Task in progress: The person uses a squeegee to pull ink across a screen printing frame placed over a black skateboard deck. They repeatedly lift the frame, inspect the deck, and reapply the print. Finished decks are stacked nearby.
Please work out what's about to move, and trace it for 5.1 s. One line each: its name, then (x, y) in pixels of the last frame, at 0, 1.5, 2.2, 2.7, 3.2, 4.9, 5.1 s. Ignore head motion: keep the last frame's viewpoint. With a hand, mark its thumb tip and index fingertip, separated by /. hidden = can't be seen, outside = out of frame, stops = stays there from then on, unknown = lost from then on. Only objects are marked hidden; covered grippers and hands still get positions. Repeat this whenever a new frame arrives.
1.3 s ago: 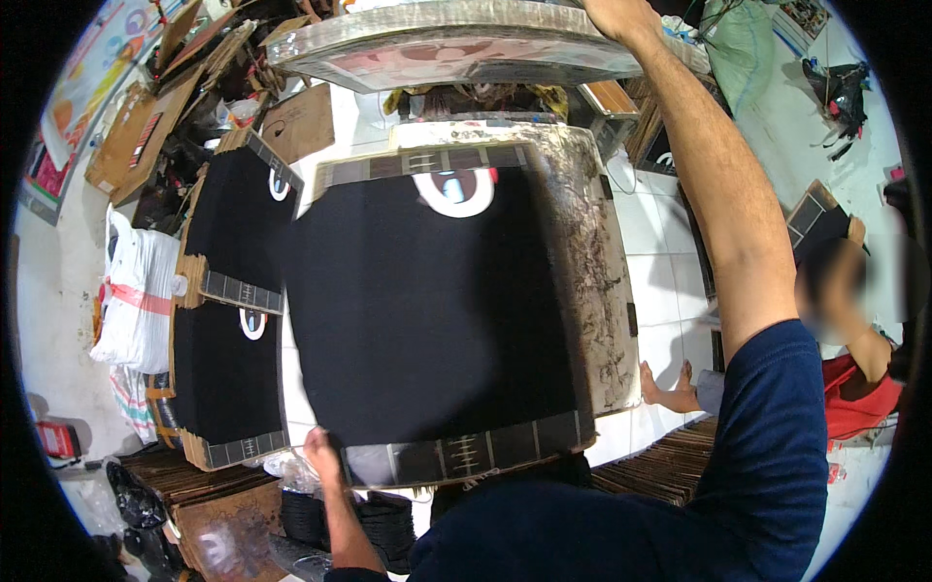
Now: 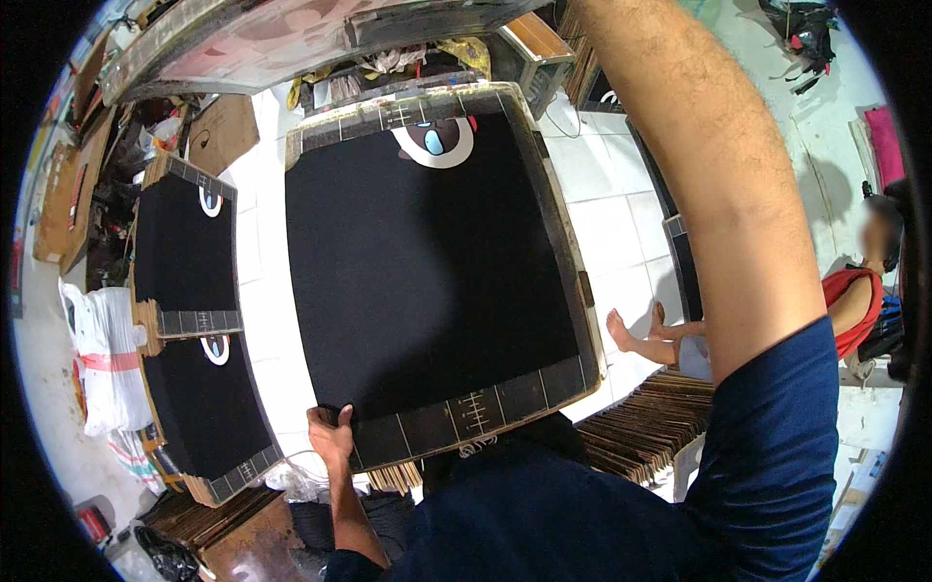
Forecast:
screen printing frame: (320, 32) (411, 203) (411, 204) (410, 206) (413, 200) hidden (390, 26)
wooden squeegee: hidden (434, 107) (459, 157) (454, 148) (463, 166) hidden hidden
board with black printed fabric: (434, 276) (436, 246) stops
left hand: (347, 408)/(323, 414) (410, 322)/(389, 294) (413, 322)/(392, 295) (412, 321)/(390, 294) (405, 312)/(389, 292) (473, 324)/(458, 288) (472, 330)/(457, 294)
right hand: outside (441, 115)/(431, 96) (463, 165)/(453, 146) (460, 154)/(452, 138) (466, 164)/(458, 156) unknown

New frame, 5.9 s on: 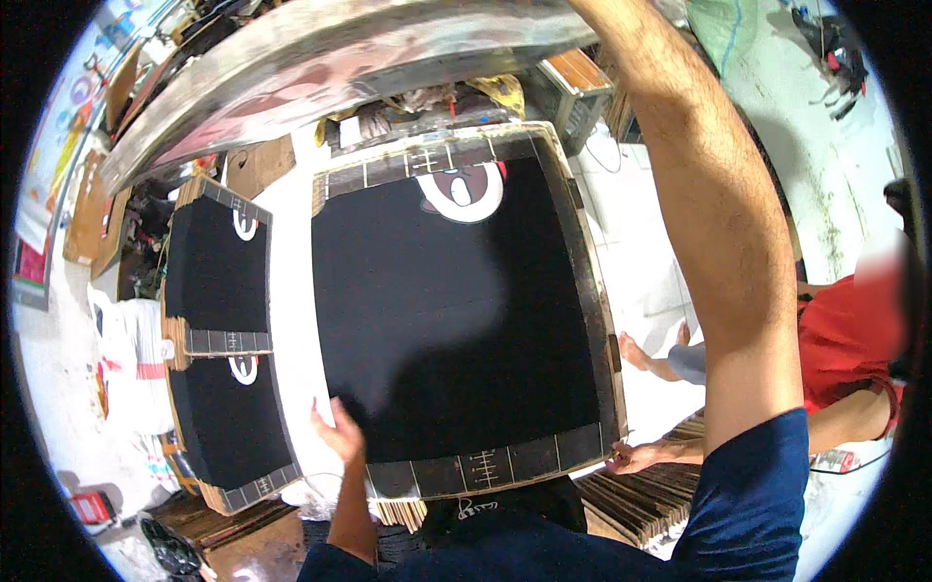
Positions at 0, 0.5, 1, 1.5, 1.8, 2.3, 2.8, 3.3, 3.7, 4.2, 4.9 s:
screen printing frame: (364, 65) (348, 66) (360, 65) (341, 77) (351, 72) (327, 90) (335, 77) (364, 99) (430, 249) (437, 256) (442, 255)
wooden squeegee: hidden hidden hidden hidden hidden hidden hidden hidden (447, 131) (456, 147) (476, 208)
board with black printed fabric: hidden (370, 388) (340, 372) (196, 456) (255, 416) (462, 326) (463, 316) (466, 316) (459, 323) stops
left hand: (338, 412)/(323, 406) (376, 476)/(379, 475) (334, 470)/(339, 469) outside/(173, 578) (215, 565)/(223, 562) (367, 446)/(354, 453) (367, 438)/(341, 439) (344, 399)/(313, 394) (308, 356)/(337, 345) (430, 375)/(407, 347) (429, 375)/(413, 350)
right hand: outside outside outside outside outside outside outside outside/(501, 6) (498, 278)/(508, 255) (469, 158)/(461, 131) (489, 220)/(484, 204)

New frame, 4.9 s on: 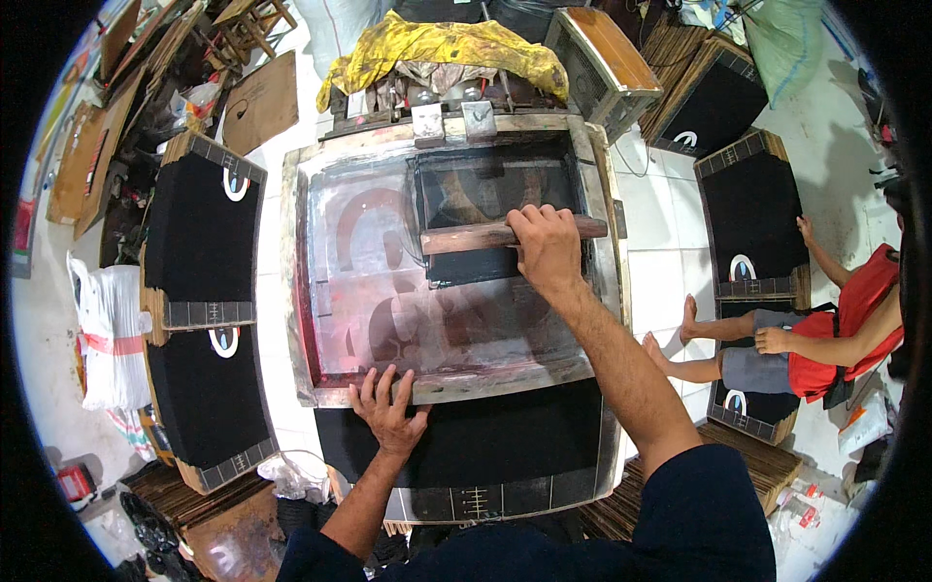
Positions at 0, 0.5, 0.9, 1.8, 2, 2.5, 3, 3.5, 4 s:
screen printing frame: (454, 265) (450, 268) (450, 263) (452, 266) (450, 265) (465, 298) (346, 55) (384, 26) (362, 29)
wooden squeegee: (513, 234) (501, 164) (520, 257) (500, 162) (490, 131) (513, 135) stops
board with black printed fabric: hidden hidden hidden hidden hidden hidden hidden (340, 359) (169, 435)
left hand: (427, 400)/(411, 375) (422, 402)/(407, 375) (429, 396)/(411, 370) (422, 404)/(407, 381) (419, 406)/(406, 380) (396, 418)/(347, 371) (355, 461)/(355, 460) (330, 469)/(332, 469) (153, 559)/(157, 553)
right hand: (519, 237)/(517, 219) (508, 176)/(505, 159) (528, 261)/(519, 245) (502, 172)/(496, 145) (495, 130)/(491, 98) (565, 335)/(594, 295) unknown

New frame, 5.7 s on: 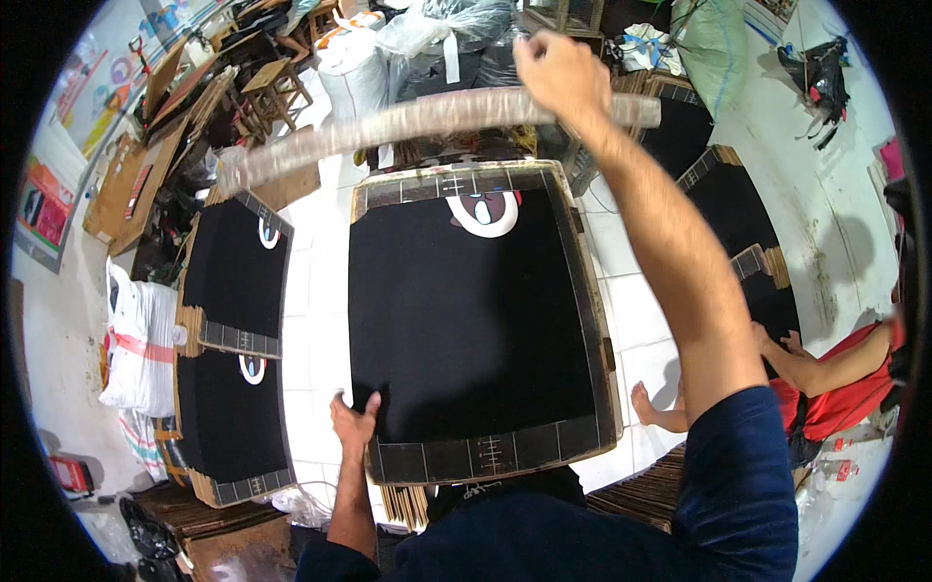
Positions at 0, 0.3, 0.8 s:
screen printing frame: (437, 119) (461, 232) (460, 262)
wooden squeegee: (489, 137) (489, 137) (484, 173)
left hand: (376, 392)/(342, 390) (346, 314)/(374, 312) (451, 366)/(435, 337)
right hand: (516, 45)/(535, 55) (522, 251)/(527, 237) (494, 182)/(486, 156)

